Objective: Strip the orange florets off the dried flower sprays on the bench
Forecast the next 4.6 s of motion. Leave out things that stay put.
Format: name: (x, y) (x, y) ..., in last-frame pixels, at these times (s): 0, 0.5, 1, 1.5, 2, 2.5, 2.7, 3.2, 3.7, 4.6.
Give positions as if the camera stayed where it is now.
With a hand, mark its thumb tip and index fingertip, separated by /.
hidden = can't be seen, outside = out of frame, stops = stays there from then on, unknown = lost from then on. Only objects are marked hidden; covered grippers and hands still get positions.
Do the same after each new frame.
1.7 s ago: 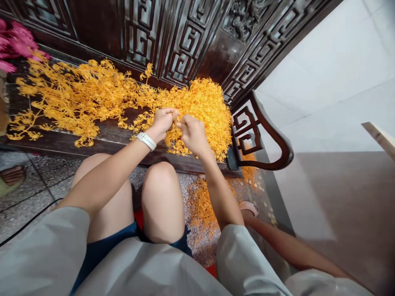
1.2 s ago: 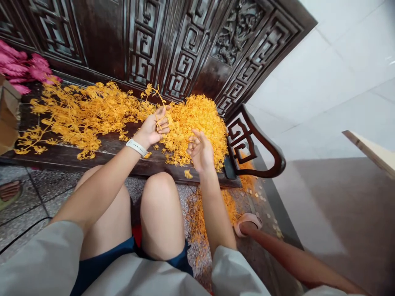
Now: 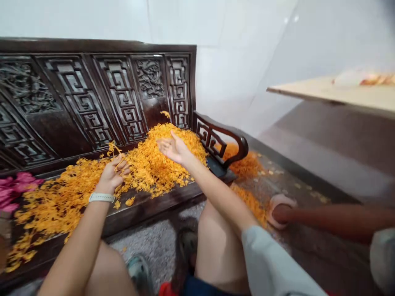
orange dried flower spray: (117, 160) (157, 136) (153, 144) (149, 150) (164, 153) (150, 152) (137, 146) (125, 141) (136, 149) (122, 142)
left hand: (123, 160)/(119, 164) (156, 136)/(161, 139) unknown
right hand: (163, 135)/(159, 147) (162, 142)/(165, 151) (201, 185)/(191, 188) (169, 149)/(167, 153) (167, 150)/(173, 153) (153, 152)/(159, 158) (136, 181)/(137, 188) (140, 150)/(145, 150) (138, 171)/(137, 175) (158, 146)/(154, 151)

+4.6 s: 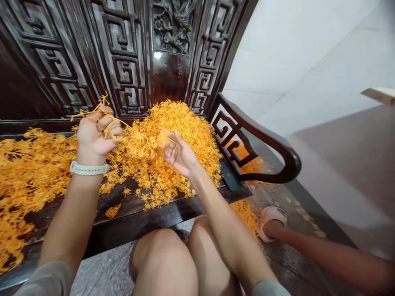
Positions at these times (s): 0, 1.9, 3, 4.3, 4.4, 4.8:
orange dried flower spray: (106, 117) (108, 109) (168, 158) (110, 110) (101, 107) (50, 109)
left hand: (106, 106)/(98, 110) (112, 108)/(116, 117) (177, 147)/(172, 158) (105, 106)/(111, 119) (91, 103)/(98, 116) (35, 79)/(51, 107)
right hand: (171, 143)/(162, 145) (112, 202)/(124, 203) (179, 131)/(176, 139) (180, 126)/(183, 139) (185, 124)/(186, 138) (159, 182)/(160, 184)

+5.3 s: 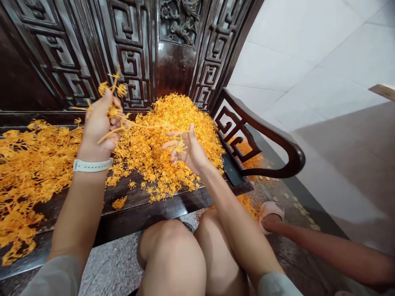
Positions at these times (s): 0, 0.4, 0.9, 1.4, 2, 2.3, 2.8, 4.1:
orange dried flower spray: (102, 108) (138, 116) (95, 100) (62, 88) (135, 114) (153, 121) (157, 129) (171, 122)
right hand: (187, 121)/(168, 133) (180, 129)/(169, 144) (171, 123)/(175, 137) (187, 120)/(182, 133) (160, 134)/(154, 125) (185, 122)/(182, 129) (175, 132)/(176, 133) (212, 124)/(212, 114)

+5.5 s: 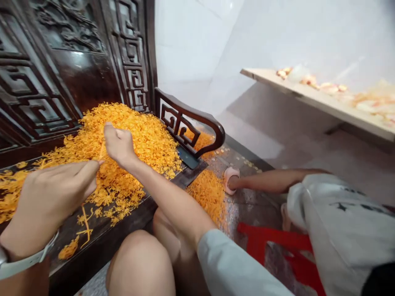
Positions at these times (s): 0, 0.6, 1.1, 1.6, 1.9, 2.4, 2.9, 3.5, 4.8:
orange dried flower spray: (99, 169) outside (139, 179) (178, 215) (242, 274) hidden hidden hidden hidden
left hand: (88, 173)/(84, 189) outside (130, 194)/(131, 183) (154, 270)/(175, 236) (200, 251)/(218, 230) (66, 256)/(60, 245) (109, 214)/(113, 203) (74, 182)/(80, 178) (59, 157)/(37, 143)
right hand: (106, 115)/(118, 138) (112, 107)/(113, 115) (154, 185)/(148, 178) (197, 217)/(194, 216) (194, 208)/(185, 211) (197, 220)/(199, 225) (212, 191)/(210, 198) (191, 189)/(189, 192) (35, 140)/(52, 153)

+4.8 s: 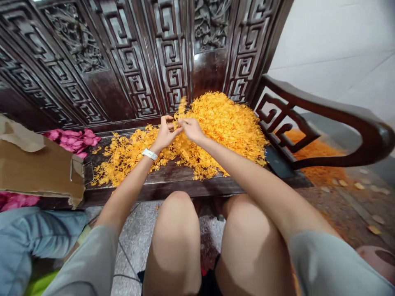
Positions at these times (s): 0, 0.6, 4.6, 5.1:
orange dried flower spray with dense florets: (178, 118) (243, 60) (195, 98) (188, 106)
left hand: (180, 128)/(174, 118) (158, 138)/(152, 141) (197, 118)/(194, 125) (188, 120)/(190, 122)
right hand: (176, 116)/(178, 125) (232, 62)/(209, 85) (206, 103)/(214, 117) (225, 93)/(220, 112)

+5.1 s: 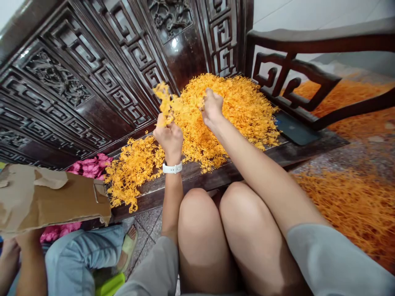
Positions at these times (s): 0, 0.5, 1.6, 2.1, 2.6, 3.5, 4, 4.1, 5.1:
orange dried flower spray with dense florets: (167, 104) (132, 124) (174, 110) (181, 113) (145, 114) (175, 126) (177, 130) (177, 130) (193, 59)
left hand: (173, 118)/(174, 120) (123, 122)/(134, 133) (179, 124)/(177, 136) (180, 122)/(181, 135) (142, 115)/(148, 128) (173, 119)/(175, 128) (171, 130)/(174, 127) (172, 129)/(175, 126) (175, 56)/(179, 62)

